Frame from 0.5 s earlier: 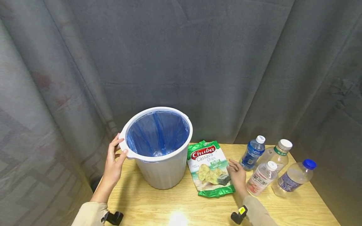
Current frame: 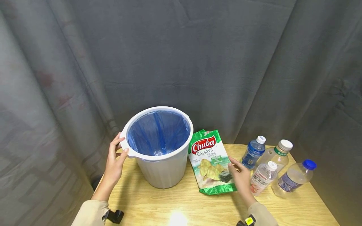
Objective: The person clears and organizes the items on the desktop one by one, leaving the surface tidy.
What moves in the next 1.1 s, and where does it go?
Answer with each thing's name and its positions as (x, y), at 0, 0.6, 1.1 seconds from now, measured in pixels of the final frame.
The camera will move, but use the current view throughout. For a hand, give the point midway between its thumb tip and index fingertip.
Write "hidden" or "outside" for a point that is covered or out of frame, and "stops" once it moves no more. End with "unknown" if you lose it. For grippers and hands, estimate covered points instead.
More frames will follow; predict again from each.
green Chuba cassava chips bag: (211, 163) (216, 153) (221, 141)
right hand: (233, 162) (240, 159) (251, 148)

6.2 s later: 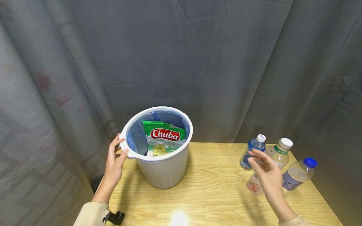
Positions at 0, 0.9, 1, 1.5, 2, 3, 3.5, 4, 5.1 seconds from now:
peach drink bottle with pink and white label: (257, 181) (257, 181) (257, 181) (262, 177) (257, 170) (246, 144) (234, 132) (210, 127) (155, 154)
right hand: (254, 156) (280, 163) (279, 164) (278, 167) (277, 160) (278, 135) (271, 121) (248, 112) (200, 126)

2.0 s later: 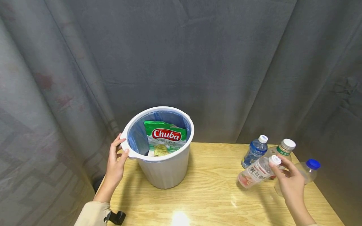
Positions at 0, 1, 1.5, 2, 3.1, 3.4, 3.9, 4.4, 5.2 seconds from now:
peach drink bottle with pink and white label: (259, 171) (248, 145) (235, 133) (212, 127) (156, 154) stops
right hand: (279, 161) (281, 136) (273, 122) (250, 113) (202, 126) (212, 127) (239, 140) (273, 151) (326, 159)

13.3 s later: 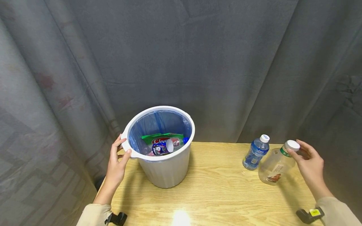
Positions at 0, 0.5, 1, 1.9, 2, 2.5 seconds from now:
large clear bottle with green neck band and white cap: (278, 163) (274, 170) (266, 166) (239, 144) (235, 140) (232, 120)
right hand: (298, 145) (299, 150) (295, 147) (279, 125) (278, 121) (281, 98)

